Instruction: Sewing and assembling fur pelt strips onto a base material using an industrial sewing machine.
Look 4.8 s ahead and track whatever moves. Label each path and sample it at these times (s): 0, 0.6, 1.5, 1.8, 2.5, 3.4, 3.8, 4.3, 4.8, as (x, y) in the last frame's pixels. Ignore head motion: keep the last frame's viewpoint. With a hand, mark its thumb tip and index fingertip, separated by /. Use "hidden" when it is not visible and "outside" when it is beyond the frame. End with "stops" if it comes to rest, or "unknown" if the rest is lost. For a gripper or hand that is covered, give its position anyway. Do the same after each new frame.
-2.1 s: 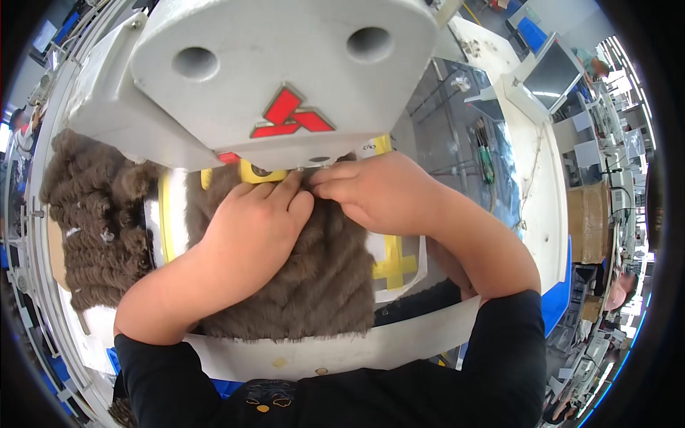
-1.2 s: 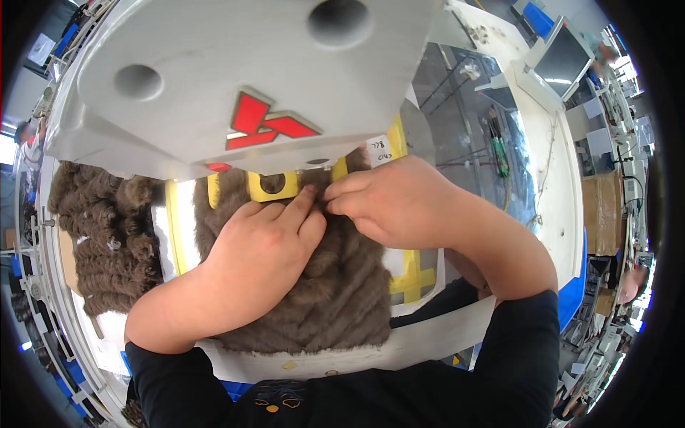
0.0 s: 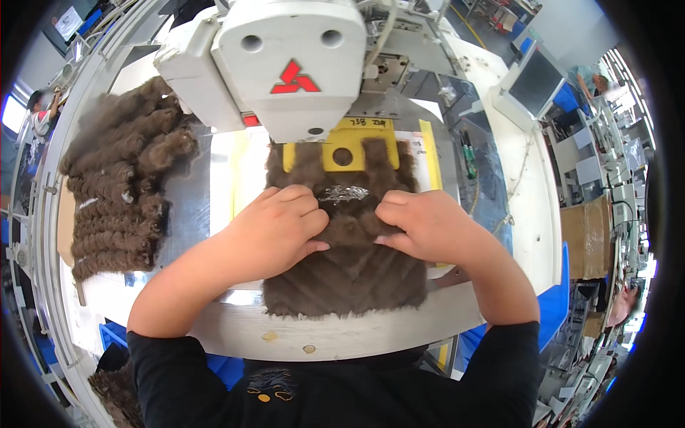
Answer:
brown fur panel with loop handle: (345, 233) (349, 290) (428, 308) (561, 297) (535, 335) hidden hidden hidden hidden
left hand: (320, 251)/(313, 229) (290, 224)/(271, 200) (280, 223)/(277, 207) (278, 218)/(279, 209) (283, 225)/(280, 217) (225, 205)/(212, 192) (73, 299)/(62, 303) (97, 395)/(93, 382) (97, 396)/(101, 403)
right hand: (382, 241)/(396, 224) (423, 244)/(426, 221) (466, 272)/(473, 254) (599, 301)/(609, 281) (574, 339)/(577, 331) (521, 235)/(519, 229) (477, 226)/(475, 224) (471, 231)/(470, 228) (469, 230)/(467, 226)

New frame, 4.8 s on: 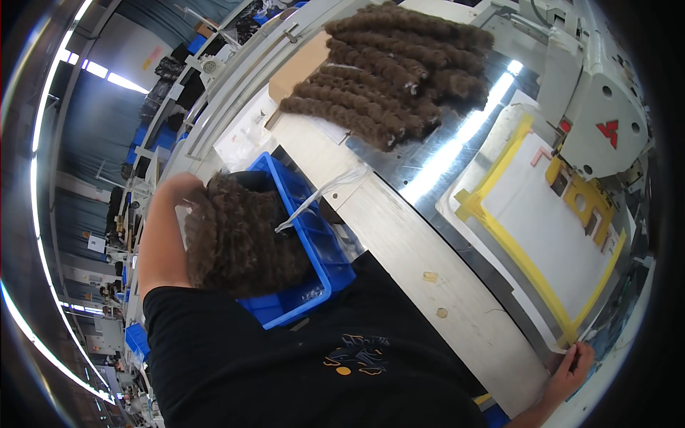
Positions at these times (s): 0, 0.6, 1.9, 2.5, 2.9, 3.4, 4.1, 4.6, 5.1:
brown chevron fur panel with black straps: hidden hidden (431, 97) (601, 309) (543, 323) (501, 305) (500, 299) (509, 282) (519, 282)
left hand: (202, 189)/(197, 196) (206, 203)/(200, 209) (398, 28)/outside (526, 127)/(521, 86) (500, 268)/(546, 253) (507, 245)/(528, 238) (519, 167)/(518, 140) (528, 128)/(525, 112) (522, 195)/(518, 162)
right hand: (576, 350)/(578, 346) (576, 352)/(577, 348) (540, 320)/(583, 276) unknown

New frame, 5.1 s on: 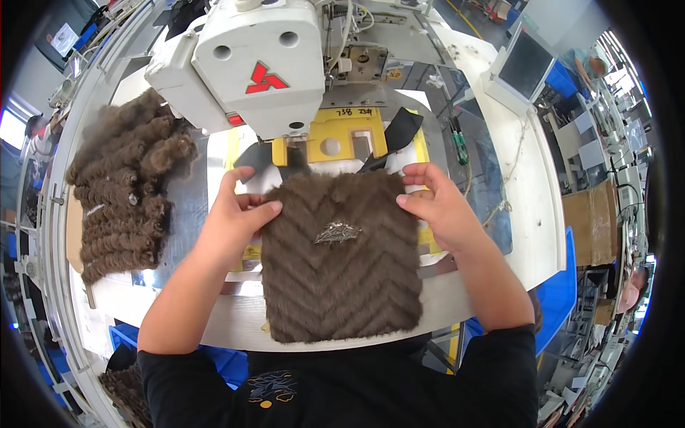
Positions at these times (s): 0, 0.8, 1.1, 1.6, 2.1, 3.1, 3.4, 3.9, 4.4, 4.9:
brown chevron fur panel with black straps: (340, 257) (340, 274) (341, 274) (340, 272) (337, 273) (346, 275) (347, 261) (337, 254) (339, 248) (338, 229)
left hand: (271, 199)/(250, 171) (259, 174)/(241, 144) (259, 164)/(250, 153) (249, 132)/(249, 130) (250, 141)/(256, 122) (285, 231)/(264, 214) (283, 222)/(270, 200) (282, 228)/(276, 200) (269, 219)/(266, 191) (267, 186)/(262, 161)
right hand: (401, 195)/(406, 171) (395, 226)/(395, 209) (396, 225)/(398, 209) (397, 226)/(397, 207) (391, 225)/(391, 205) (401, 125)/(410, 126) (388, 102)/(394, 104) (421, 200)/(422, 183) (397, 210)/(399, 190) (393, 175)/(392, 159)

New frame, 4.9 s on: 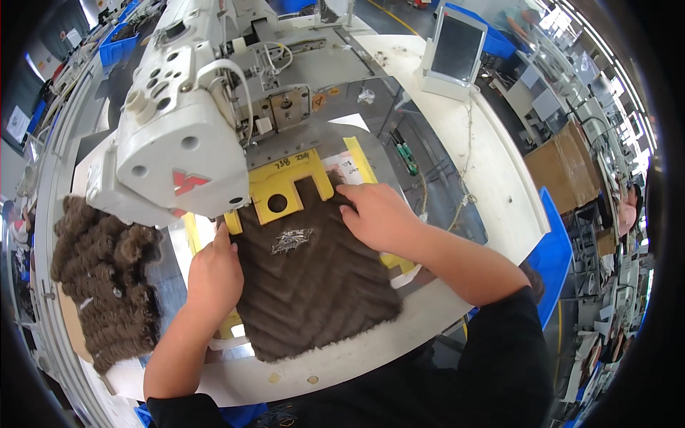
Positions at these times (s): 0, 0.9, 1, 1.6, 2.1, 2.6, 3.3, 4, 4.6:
brown chevron fur panel with black straps: (308, 273) (307, 281) (308, 280) (320, 269) (323, 266) (321, 268) (316, 267) (317, 260) (307, 259)
brown fur strip: hidden hidden hidden hidden hidden hidden hidden (90, 243) (65, 210)
left hand: (231, 250)/(221, 227) (226, 256)/(220, 238) (226, 257)/(221, 239) (240, 248)/(231, 241) (243, 259)/(232, 227) (235, 257)/(225, 226) (229, 252)/(225, 230) (102, 245)/(101, 235) (70, 224)/(59, 210)
right hand: (345, 208)/(342, 190) (344, 214)/(337, 189) (345, 213)/(337, 190) (358, 202)/(347, 171) (364, 199)/(354, 183) (361, 200)/(350, 182) (352, 198)/(342, 175) (356, 195)/(344, 170) (342, 197)/(336, 171)

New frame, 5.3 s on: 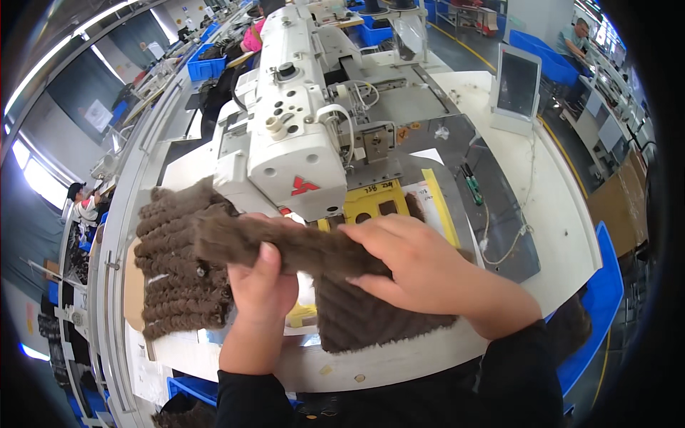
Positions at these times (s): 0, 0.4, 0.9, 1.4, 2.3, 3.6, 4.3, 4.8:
brown fur strip: (300, 248) (325, 256) (349, 278) (341, 272) (377, 330) (386, 322) (402, 290) (378, 294)
left hand: (263, 252)/(259, 216) (290, 295)/(280, 232) (326, 314)/(314, 271) (328, 292)/(312, 262) (344, 287)/(355, 274) (366, 290)/(364, 276) (367, 288)/(390, 248) (344, 265)/(353, 243)
right hand: (362, 282)/(349, 234) (401, 259)/(385, 240) (417, 259)/(406, 253) (409, 266)/(401, 256) (375, 295)/(368, 289) (368, 291)/(371, 276) (375, 228)/(383, 234) (347, 220)/(347, 213)

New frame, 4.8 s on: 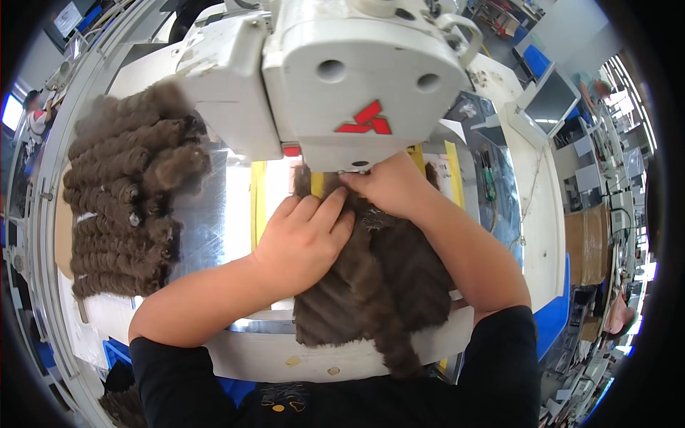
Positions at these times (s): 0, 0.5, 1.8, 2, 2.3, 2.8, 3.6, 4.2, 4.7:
brown fur strip: (369, 280) (361, 274) (356, 276) (359, 278) (357, 279) (359, 275) (358, 274) (356, 277) (368, 280)
left hand: (331, 236)/(349, 210) (320, 229)/(340, 193) (317, 215)/(332, 192) (315, 214)/(331, 191) (316, 217)/(327, 197) (323, 218)/(329, 202) (320, 218)/(327, 201) (316, 216)/(335, 193) (333, 253)/(352, 222)
right hand: (342, 175)/(343, 166) (343, 167)/(344, 146) (347, 165)/(353, 159) (353, 167)/(356, 162) (368, 209)/(345, 192) (369, 206)/(346, 190) (367, 206)/(346, 192) (368, 203)/(350, 192) (377, 203)/(358, 192)

